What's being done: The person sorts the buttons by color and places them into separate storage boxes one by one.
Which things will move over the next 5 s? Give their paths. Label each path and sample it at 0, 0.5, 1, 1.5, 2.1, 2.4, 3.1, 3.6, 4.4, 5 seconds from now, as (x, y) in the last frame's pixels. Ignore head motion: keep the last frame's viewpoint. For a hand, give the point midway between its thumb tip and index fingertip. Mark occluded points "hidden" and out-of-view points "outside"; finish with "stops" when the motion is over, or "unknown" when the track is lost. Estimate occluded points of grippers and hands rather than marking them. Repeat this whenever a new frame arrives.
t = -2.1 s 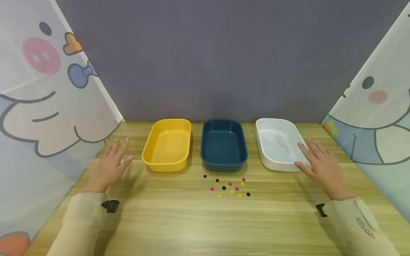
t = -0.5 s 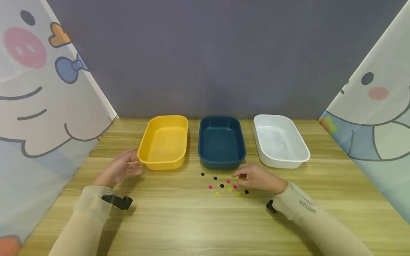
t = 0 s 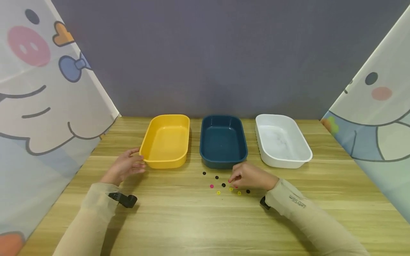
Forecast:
small black button: (224, 185) (224, 185) (224, 185) (224, 185) (224, 186) (223, 186) (223, 186) (222, 187) (221, 185) (216, 176)
right hand: (230, 187) (228, 192) (224, 190) (225, 189) (225, 190) (229, 190) (229, 190) (228, 191) (227, 190) (219, 180)

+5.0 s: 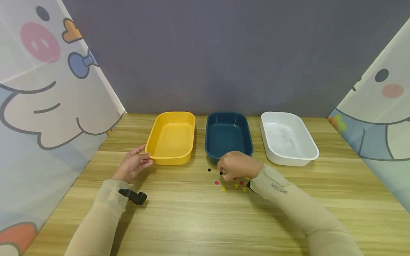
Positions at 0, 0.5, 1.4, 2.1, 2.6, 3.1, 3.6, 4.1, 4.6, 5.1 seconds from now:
small black button: (221, 173) (217, 162) (197, 139) (181, 134) (170, 125) (171, 129) (173, 148) stops
right hand: (224, 177) (218, 166) (197, 142) (181, 136) (167, 127) (168, 130) (161, 135) (173, 149) (198, 169) (234, 187)

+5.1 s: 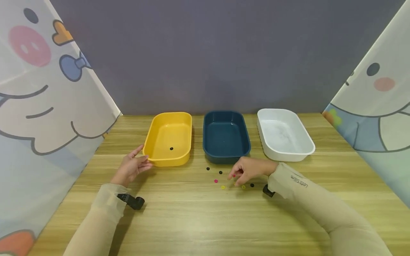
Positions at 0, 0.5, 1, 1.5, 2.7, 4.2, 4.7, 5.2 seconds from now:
small black button: (252, 185) (252, 185) (252, 185) (252, 185) (252, 185) (249, 182) (241, 171) (233, 165)
right hand: (233, 186) (255, 186) (257, 188) (254, 190) (255, 190) (253, 187) (245, 174) (237, 166)

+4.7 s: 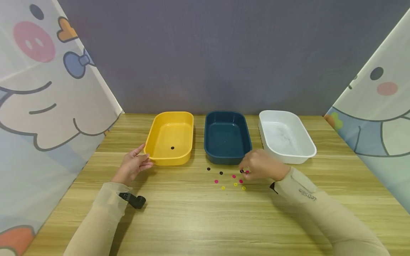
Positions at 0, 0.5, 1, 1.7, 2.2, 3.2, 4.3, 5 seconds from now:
small black button: (242, 171) (234, 165) (230, 162) (222, 160) (215, 157) (206, 150) (195, 139) (184, 134)
right hand: (246, 175) (238, 167) (232, 164) (222, 162) (215, 159) (205, 152) (193, 140) (181, 136)

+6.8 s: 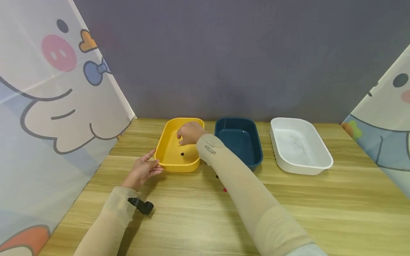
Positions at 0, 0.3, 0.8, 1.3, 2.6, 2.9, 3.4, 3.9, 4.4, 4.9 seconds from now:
small black button: (179, 139) (178, 150) stops
small black button: (230, 181) (230, 181) (230, 181) (230, 181) (230, 181) (230, 181) (231, 182) (233, 189) (236, 193) (237, 193)
right hand: (177, 143) (180, 149) (200, 174) (219, 186) (231, 186) (231, 188) (233, 190) (234, 194) (239, 198) (243, 196)

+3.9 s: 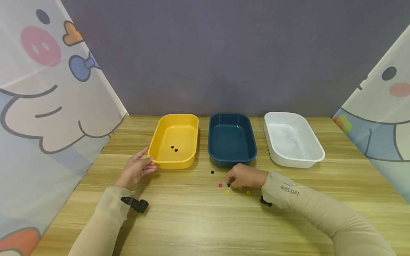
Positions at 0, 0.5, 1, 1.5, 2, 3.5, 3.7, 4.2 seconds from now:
small black button: (229, 185) (231, 189) (232, 189) (231, 189) (227, 180) (211, 145) (206, 145) (196, 141)
right hand: (230, 190) (235, 194) (238, 191) (237, 191) (233, 182) (212, 147) (206, 146) (194, 143)

